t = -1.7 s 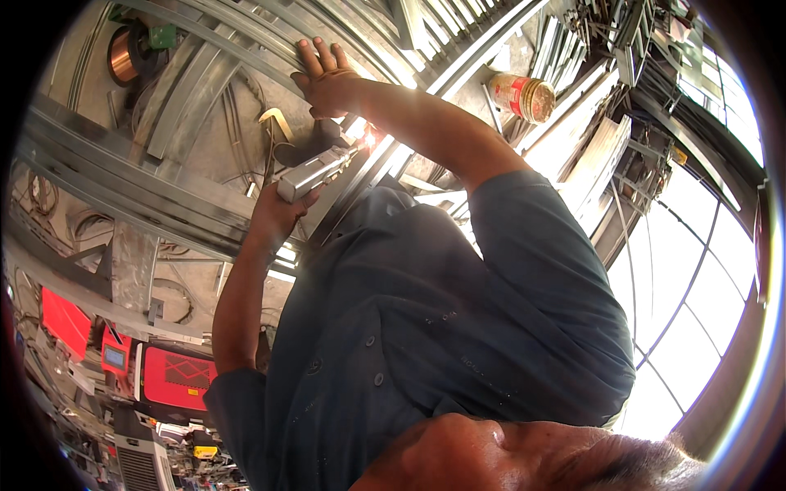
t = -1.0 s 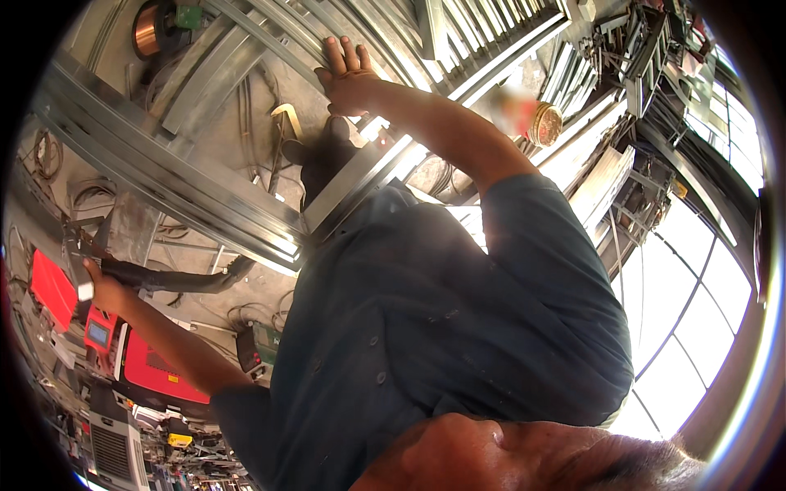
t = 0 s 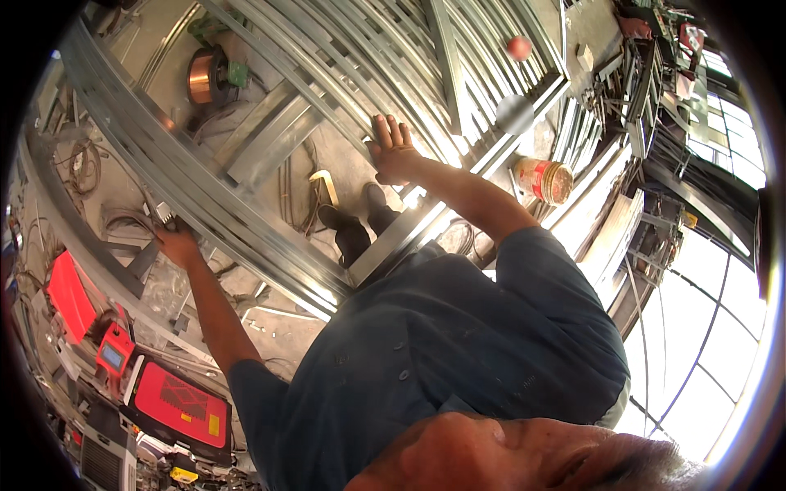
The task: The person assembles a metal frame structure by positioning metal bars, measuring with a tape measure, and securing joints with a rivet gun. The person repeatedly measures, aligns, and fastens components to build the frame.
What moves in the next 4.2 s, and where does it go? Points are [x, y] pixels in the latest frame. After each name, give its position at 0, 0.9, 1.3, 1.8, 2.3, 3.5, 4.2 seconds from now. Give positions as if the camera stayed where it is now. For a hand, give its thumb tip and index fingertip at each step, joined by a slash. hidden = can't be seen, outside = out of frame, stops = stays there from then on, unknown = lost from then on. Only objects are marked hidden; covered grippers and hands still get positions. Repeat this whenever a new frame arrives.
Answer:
short rectangular steel tube: [447, 59] [447, 40] [437, 46] stops
left hand: [176, 216]/[156, 223] [346, 239]/[325, 232] [412, 190]/[408, 188] [425, 196]/[422, 193] [425, 192]/[419, 189] [353, 167]/[346, 156] [312, 118]/[308, 107]
right hand: [383, 173]/[369, 139] [416, 91]/[434, 68] [429, 67]/[447, 56] [431, 67]/[447, 58] [431, 68]/[446, 60] stops

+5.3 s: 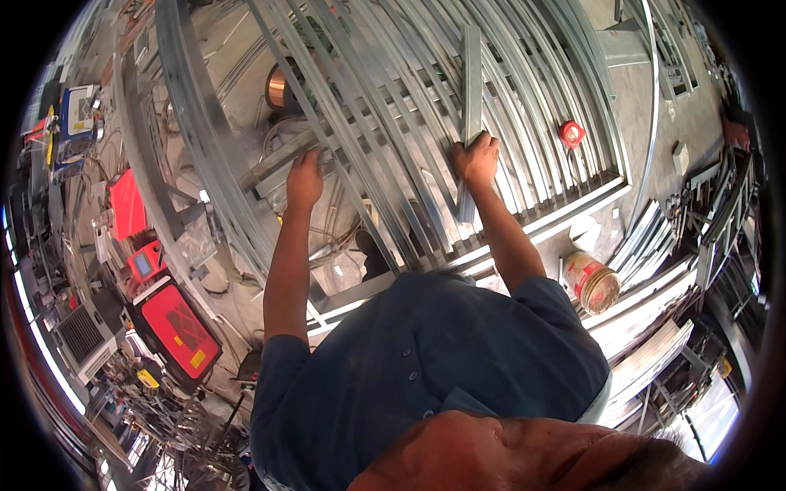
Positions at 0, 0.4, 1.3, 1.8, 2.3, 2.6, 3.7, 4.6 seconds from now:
short rectangular steel tube: [472, 120] [473, 118] [286, 189] [321, 182] [336, 177] [339, 176] [336, 176] [342, 183]
left hand: [320, 169]/[318, 148] [321, 172]/[313, 143] [361, 249]/[325, 234] [372, 247]/[336, 226] [382, 246]/[346, 222] stops
right hand: [461, 146]/[480, 141] [461, 147]/[482, 140] [325, 242]/[326, 213] [358, 223]/[336, 210] [345, 205]/[332, 203] [348, 203]/[344, 199] [348, 203]/[345, 201] [325, 190]/[310, 182]

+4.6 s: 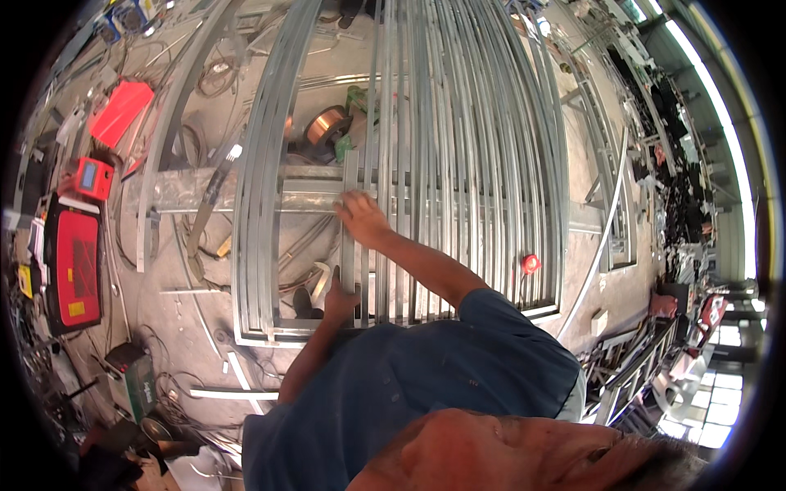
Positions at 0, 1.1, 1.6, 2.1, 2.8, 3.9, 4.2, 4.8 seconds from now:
short rectangular steel tube: [349, 226] [387, 213] [395, 208] [385, 212] [375, 224] hidden hidden hidden
small metal try square: hidden [462, 243] [447, 254] [464, 244] [478, 232] [507, 292] hidden hidden
left hand: [356, 296]/[332, 265] [375, 280]/[364, 250] [398, 275]/[393, 248] [365, 290]/[362, 268] [353, 294]/[352, 272] [477, 368]/[481, 357] [517, 373]/[520, 366] [539, 366]/[538, 364]
right hand: [346, 218]/[338, 205] [474, 247]/[478, 242] [453, 257]/[450, 244] [466, 241]/[469, 232] [469, 236]/[482, 227] [453, 421]/[449, 422] [467, 430]/[460, 432] [507, 412]/[500, 415]

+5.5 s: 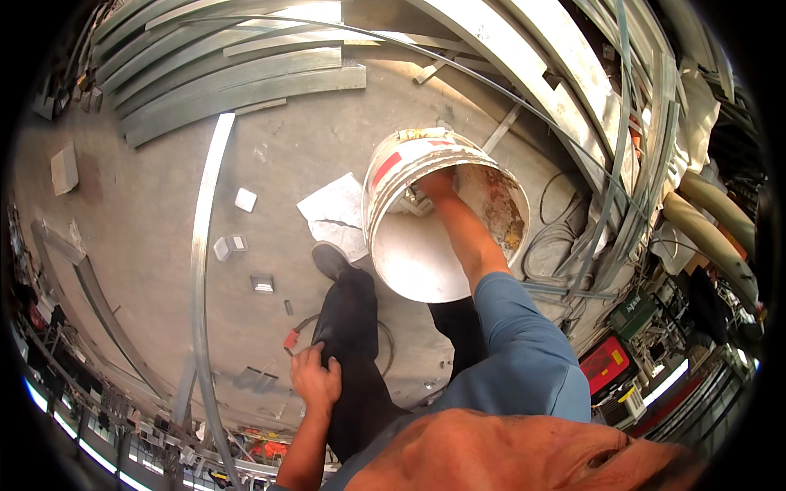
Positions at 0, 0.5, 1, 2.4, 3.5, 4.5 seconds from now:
bunch of small steel tube offcuts: hidden hidden hidden outside outside [521, 490]
left hand: [332, 360]/[321, 346] [325, 354]/[313, 342] [322, 351]/[311, 338] outside outside [530, 486]/[533, 483]
right hand: [410, 164]/[420, 140] [415, 161]/[422, 141] [426, 161]/[429, 139] outside outside [531, 489]/[528, 484]

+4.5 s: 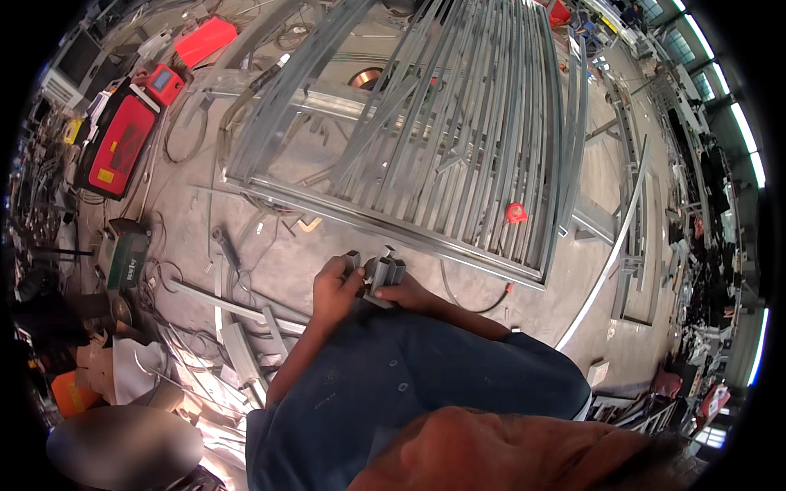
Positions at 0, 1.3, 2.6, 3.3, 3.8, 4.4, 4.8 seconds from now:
short rectangular steel tube: [365, 137] [365, 137] [353, 103] stops
bunch of small steel tube offcuts: [384, 273] [388, 185] [382, 181] [380, 175] [382, 174] [357, 152] [352, 155]
small steel tube offcut: [351, 261] [363, 112] hidden hidden hidden hidden hidden
left hand: [362, 272]/[353, 273] [369, 113]/[365, 113] [352, 119]/[347, 104] [359, 122]/[352, 104] [361, 119]/[351, 102] [351, 146]/[359, 147] [346, 146]/[353, 152]
right hand: [376, 297]/[366, 275] [372, 187]/[378, 184] [367, 185]/[373, 181] [364, 179]/[370, 175] [365, 177]/[371, 176] [344, 157]/[341, 154] [337, 159]/[335, 155]

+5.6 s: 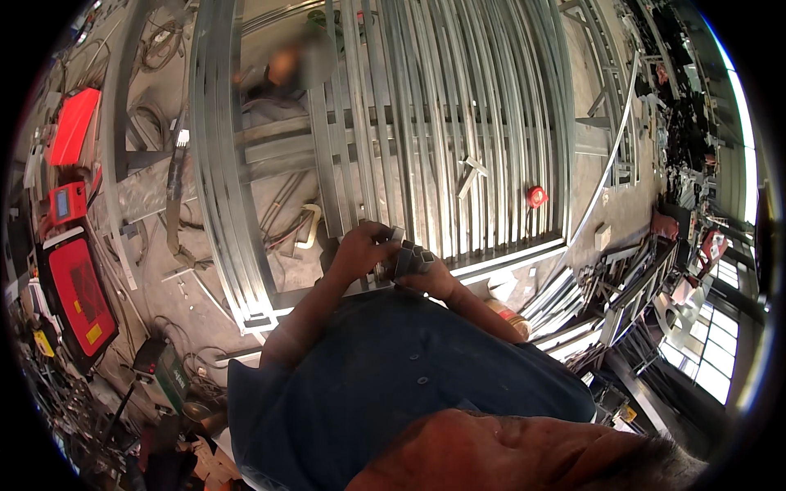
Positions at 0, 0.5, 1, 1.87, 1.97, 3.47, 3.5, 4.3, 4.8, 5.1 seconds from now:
bunch of small steel tube offcuts: [410, 260] [432, 259] [419, 262] [457, 278] [460, 278] [523, 197] [520, 194] [532, 182] [387, 161] [298, 171]
small steel tube offcut: [394, 234] [326, 160] [303, 139] [426, 176] [421, 173] [482, 188] [479, 187] hidden hidden hidden
long thin steel bar: hidden hidden hidden hidden hidden hidden hidden [481, 87] [369, 69] [279, 78]
left hand: [395, 242]/[388, 235] [333, 166]/[328, 161] [307, 137]/[300, 138] [435, 177]/[431, 168] [434, 176]/[429, 166] [489, 191]/[483, 179] [487, 191]/[480, 179] [482, 156]/[468, 156] [373, 306]/[362, 301] [321, 313]/[315, 310]
right hand: [402, 281]/[392, 258] [420, 280]/[411, 252] [410, 281]/[402, 262] [442, 298]/[438, 280] [449, 296]/[445, 281] [515, 199]/[510, 193] [514, 195]/[509, 190] [530, 186]/[514, 175] [382, 167]/[360, 161] [292, 181]/[278, 177]

